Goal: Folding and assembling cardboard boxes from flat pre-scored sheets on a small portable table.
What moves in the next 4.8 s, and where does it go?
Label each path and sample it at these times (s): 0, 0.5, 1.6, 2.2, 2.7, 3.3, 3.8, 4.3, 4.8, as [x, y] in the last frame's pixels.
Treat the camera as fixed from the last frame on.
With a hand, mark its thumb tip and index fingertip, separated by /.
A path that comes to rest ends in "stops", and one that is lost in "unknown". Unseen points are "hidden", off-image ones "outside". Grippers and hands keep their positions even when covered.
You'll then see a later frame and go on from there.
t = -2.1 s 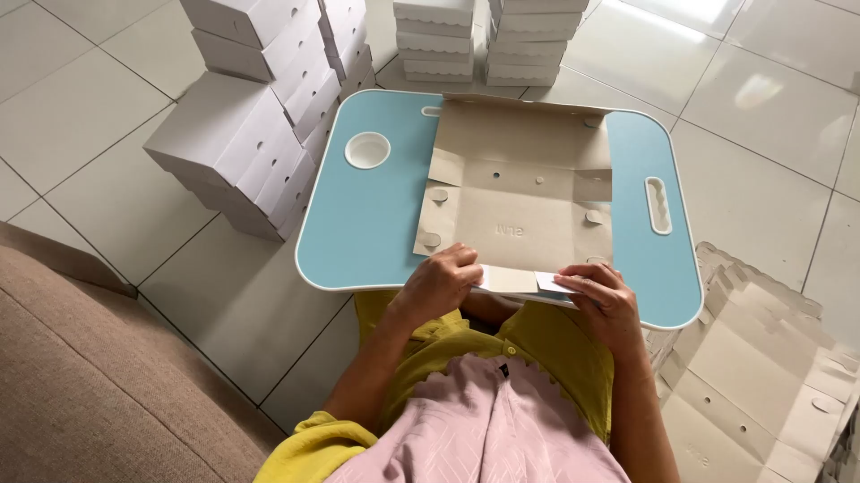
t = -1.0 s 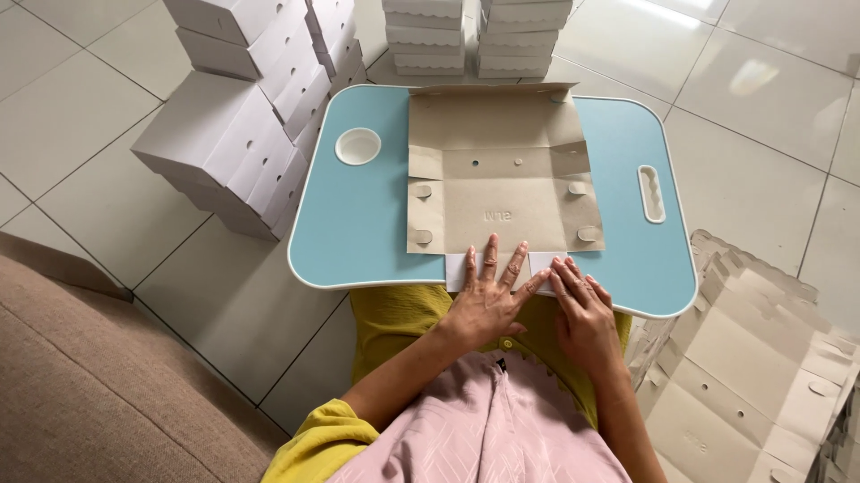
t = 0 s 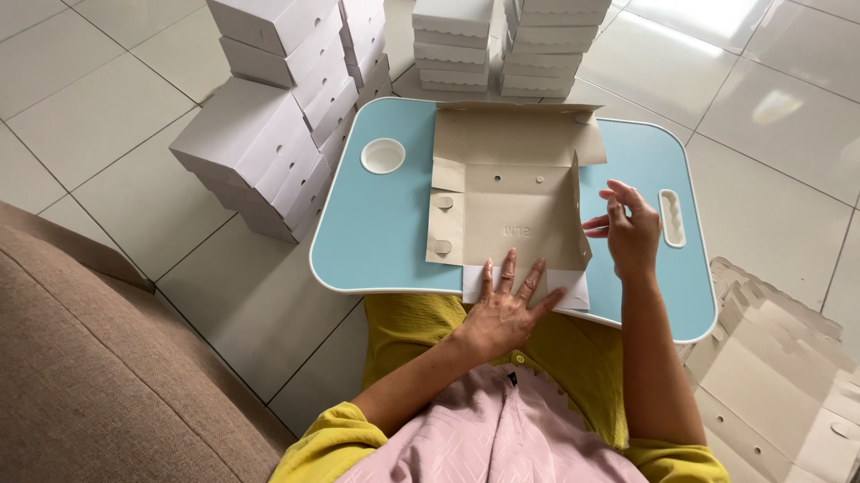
pre-scored cardboard box blank: [512, 196] [510, 197] [513, 198] [521, 198] [522, 199] [525, 198] [525, 197] [531, 205] [531, 207]
left hand: [522, 320]/[561, 291] [522, 316]/[562, 290] [439, 225]/[453, 179] [517, 221]/[501, 178] [527, 219]/[513, 179] [552, 222]/[552, 189] [555, 220]/[550, 190] [560, 242]/[563, 205] [563, 241]/[559, 212]
right hand: [618, 199]/[612, 182] [547, 188]/[558, 164] [534, 198]/[548, 177] [530, 199]/[548, 177] [541, 195]/[549, 176] [555, 192]/[554, 177] [560, 192]/[561, 181] [591, 158]/[605, 129] [551, 172]/[556, 164]

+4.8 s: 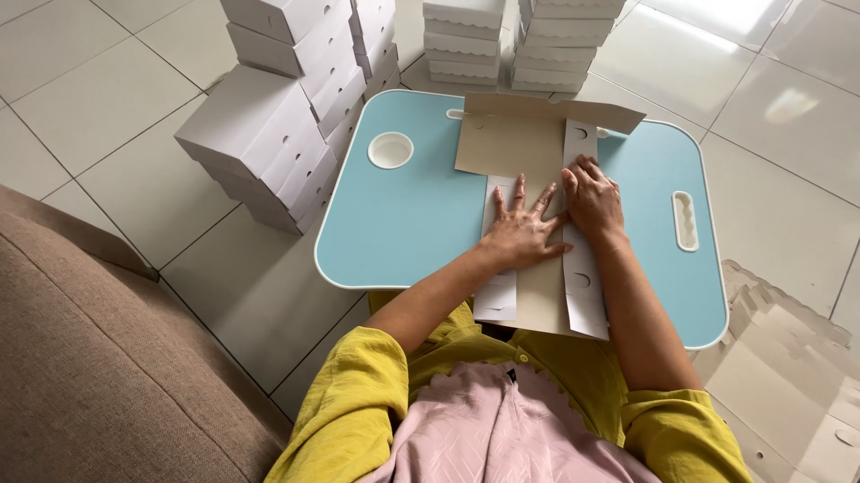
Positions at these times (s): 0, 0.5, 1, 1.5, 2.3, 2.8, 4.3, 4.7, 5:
left hand: [573, 245]/[570, 214] [459, 143]/[467, 127] [473, 151]/[471, 128] [506, 141]/[517, 133] [508, 164]/[513, 150] [508, 164]/[513, 145] [505, 147]/[494, 131] [508, 145]/[511, 119] [506, 148]/[518, 114]
right hand: [562, 172]/[567, 164] [561, 175]/[566, 163] [561, 177]/[566, 162] [562, 180]/[567, 162] [563, 181]/[568, 163] [564, 181]/[568, 163] [579, 150]/[633, 102] [585, 145]/[623, 95] [566, 145]/[587, 107]

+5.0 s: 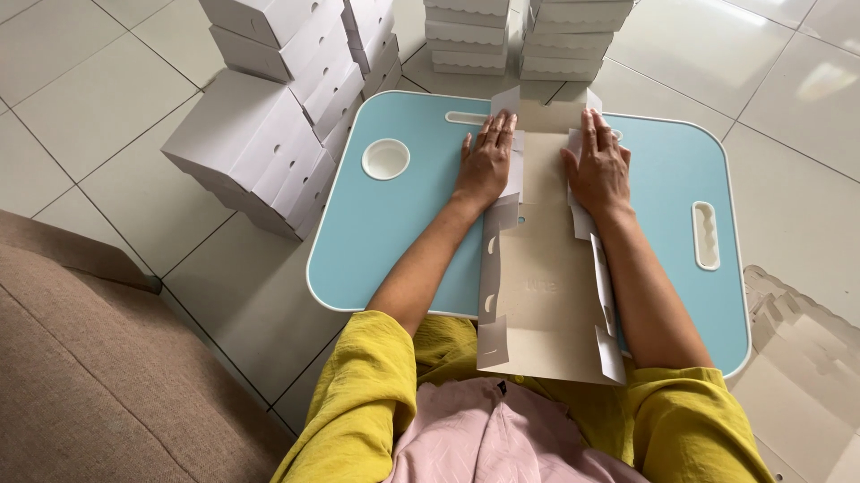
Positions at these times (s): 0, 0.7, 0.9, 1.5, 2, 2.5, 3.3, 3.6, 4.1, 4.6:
left hand: [500, 155]/[512, 117] [516, 154]/[512, 123] [520, 153]/[516, 122] [522, 153]/[518, 121] [512, 136]/[500, 106] [502, 272]/[493, 222] [536, 287]/[520, 238] [536, 285]/[519, 236] [536, 286]/[521, 238] [516, 294]/[510, 258]
right hand: [564, 150]/[586, 110] [552, 157]/[572, 135] [554, 156]/[574, 135] [554, 157]/[575, 135] [557, 155]/[577, 134] [555, 149]/[574, 128] [635, 157]/[618, 142] [602, 266]/[594, 231] [566, 335]/[585, 292] [563, 331]/[584, 289]

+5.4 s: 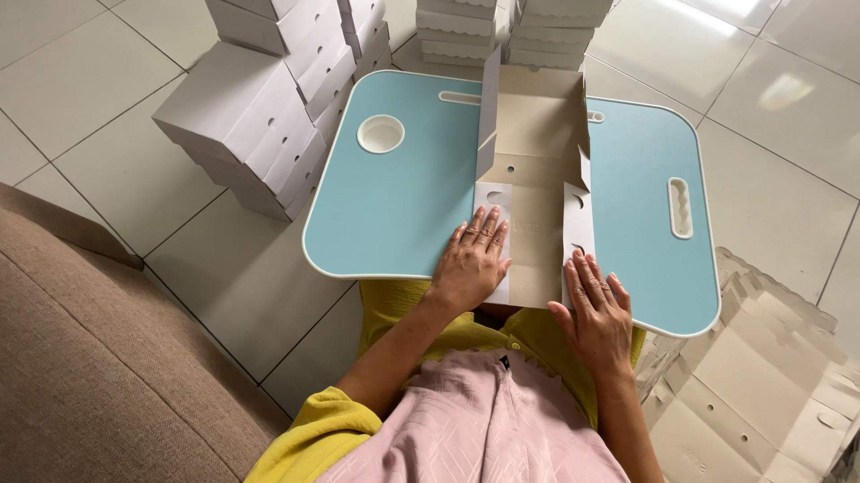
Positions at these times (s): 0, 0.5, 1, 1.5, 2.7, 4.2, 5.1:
left hand: [508, 260]/[504, 223] [508, 261]/[504, 222] [506, 256]/[505, 214] [515, 302]/[494, 279] [497, 291]/[502, 264] [482, 244]/[474, 240] [492, 255]/[490, 247]
right hand: [547, 304]/[566, 263] [544, 302]/[555, 269] [541, 307]/[558, 269] [542, 308]/[557, 270] [540, 308]/[557, 271] [571, 263]/[580, 261] [575, 247]/[571, 247]

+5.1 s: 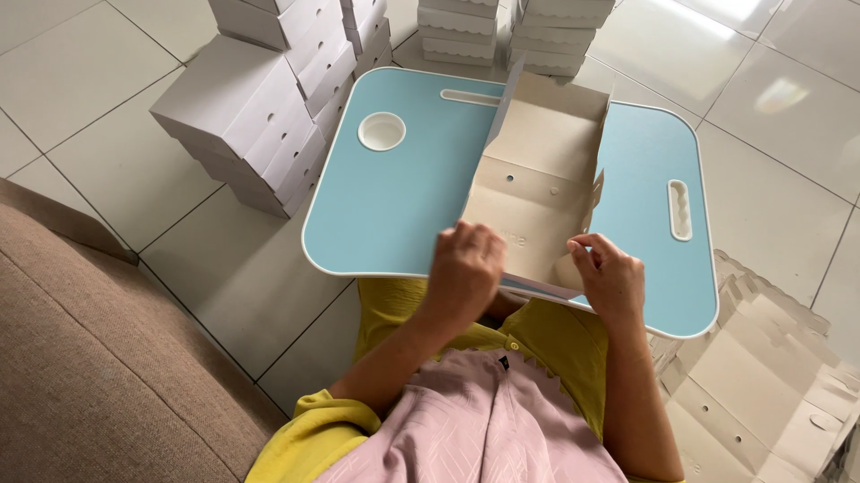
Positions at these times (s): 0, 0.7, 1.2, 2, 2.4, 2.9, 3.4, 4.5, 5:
pre-scored cardboard box blank: [532, 185] [526, 170] [527, 171] [523, 171] [522, 169] [523, 170] [525, 173] [524, 176] [537, 186]
left hand: [496, 251]/[494, 242] [559, 275]/[569, 262] [561, 276]/[570, 257] [559, 276]/[567, 257] [557, 275]/[565, 256] [560, 276]/[568, 258] [571, 277]/[581, 258] [460, 220]/[467, 209] [478, 243]/[477, 243]
right hand: [579, 243]/[575, 243] [589, 257]/[586, 242] [587, 263]/[592, 242] [581, 257]/[601, 225] [585, 256]/[598, 228] [581, 255]/[585, 240] [579, 256]/[576, 247] [582, 261]/[579, 243] [525, 283]/[530, 259]

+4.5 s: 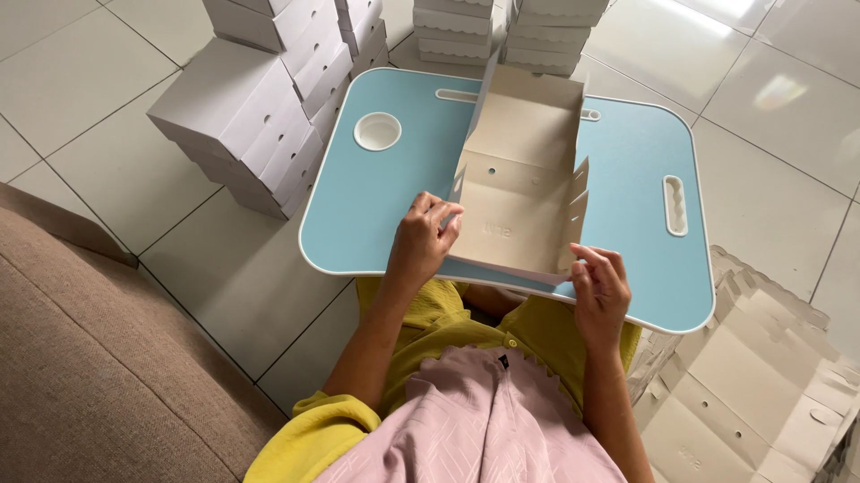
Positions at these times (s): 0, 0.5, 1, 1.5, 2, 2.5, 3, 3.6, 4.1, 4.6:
pre-scored cardboard box blank: [519, 177] [531, 187] [544, 186] [549, 184] [548, 183] [549, 181] [546, 183] [531, 184] [525, 184] [523, 183]
left hand: [456, 222]/[462, 211] [473, 245]/[472, 244] [491, 267]/[496, 243] [504, 275]/[503, 239] [503, 273]/[500, 237] [495, 265]/[483, 226] [503, 260]/[492, 229] [476, 240]/[475, 240] [454, 245]/[464, 231] [469, 246]/[457, 252]
right hand: [578, 262]/[574, 244] [520, 284]/[525, 260] [500, 280]/[507, 255] [511, 276]/[514, 257] [512, 275]/[513, 260] [510, 275]/[511, 257] [502, 279]/[501, 264] [554, 268]/[542, 249] [620, 235]/[612, 222] [610, 242]/[601, 233]

